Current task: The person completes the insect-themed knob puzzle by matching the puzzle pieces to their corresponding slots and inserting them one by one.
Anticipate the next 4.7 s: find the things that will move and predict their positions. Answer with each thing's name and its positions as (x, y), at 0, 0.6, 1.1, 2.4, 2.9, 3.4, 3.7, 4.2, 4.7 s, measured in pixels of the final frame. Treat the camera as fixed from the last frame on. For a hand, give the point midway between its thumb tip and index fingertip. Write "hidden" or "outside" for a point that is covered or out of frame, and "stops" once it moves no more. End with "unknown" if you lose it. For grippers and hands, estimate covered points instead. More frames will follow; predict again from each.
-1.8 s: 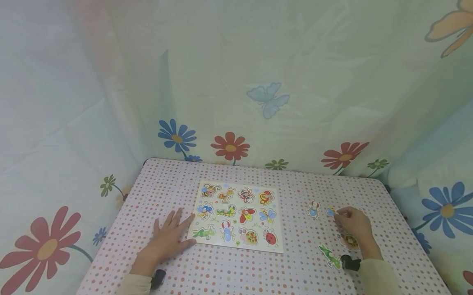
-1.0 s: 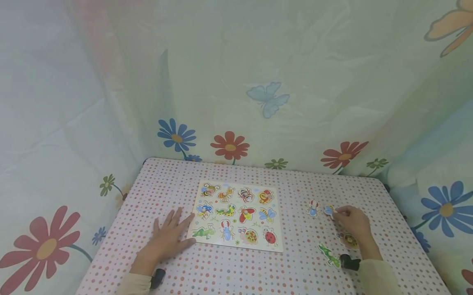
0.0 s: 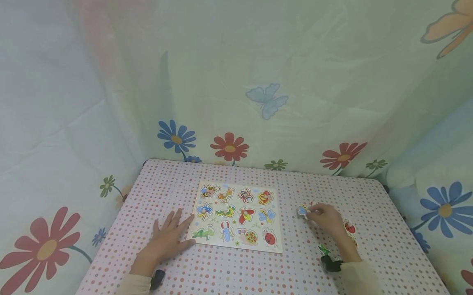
blue-winged insect puzzle piece: (305, 211) (290, 209) (280, 210) (266, 215) stops
right hand: (319, 213) (304, 211) (295, 211) (280, 216) (279, 217) (279, 217) (279, 217) (281, 215) (292, 215)

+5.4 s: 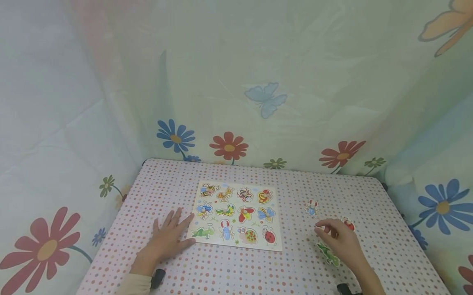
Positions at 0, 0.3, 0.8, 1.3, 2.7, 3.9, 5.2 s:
green grasshopper puzzle piece: (328, 254) (328, 254) (327, 252) (326, 251) (294, 235) (246, 223) (201, 232)
right hand: (325, 228) (334, 239) (340, 252) (339, 253) (307, 234) (259, 223) (215, 229)

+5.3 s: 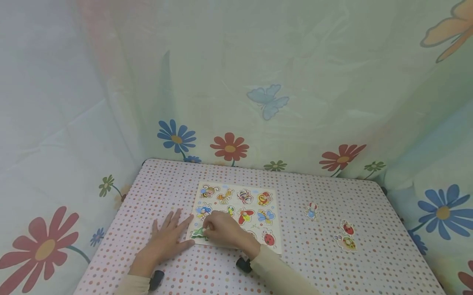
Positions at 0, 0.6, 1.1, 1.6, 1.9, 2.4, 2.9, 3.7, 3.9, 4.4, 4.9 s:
right hand: (214, 231) (212, 233) (212, 233) (213, 233) (221, 227) (247, 217) (282, 207) (320, 202) (323, 205) (323, 210) (324, 211)

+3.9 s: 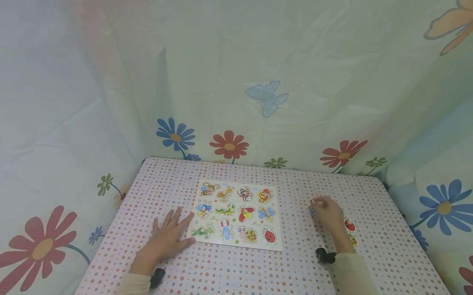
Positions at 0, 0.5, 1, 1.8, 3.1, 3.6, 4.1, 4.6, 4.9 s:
blue beetle puzzle piece with red pincers: (312, 207) (313, 207) (312, 207) (307, 207) (267, 213) (249, 216) (233, 222) (225, 228) (224, 229)
right hand: (324, 202) (324, 207) (325, 208) (320, 205) (280, 212) (260, 217) (245, 222) (236, 228) (235, 230)

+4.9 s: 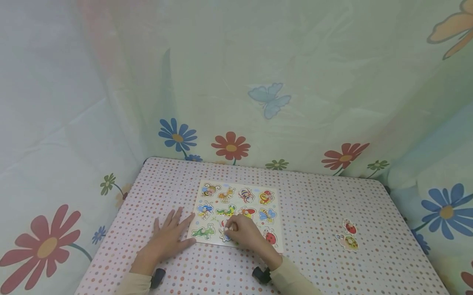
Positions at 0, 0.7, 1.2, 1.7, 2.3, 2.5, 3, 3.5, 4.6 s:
right hand: (236, 231) (235, 231) (241, 226) (265, 215) (305, 216) (317, 218) (347, 222) (361, 231) (361, 239)

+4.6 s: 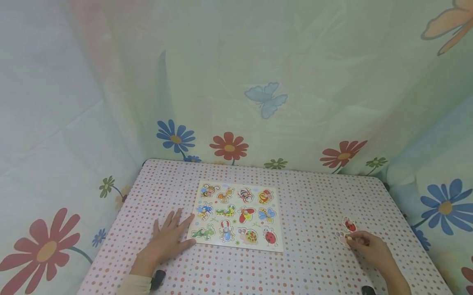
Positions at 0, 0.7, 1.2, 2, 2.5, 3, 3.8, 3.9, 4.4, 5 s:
yellow spotted bug puzzle piece: (349, 239) (330, 235) (311, 232) (278, 230) (259, 231) (248, 234) (245, 235) (245, 235) (246, 235) (249, 236)
right hand: (361, 237) (345, 235) (324, 232) (292, 230) (272, 231) (262, 234) (259, 235) (258, 236) (258, 236) (267, 229)

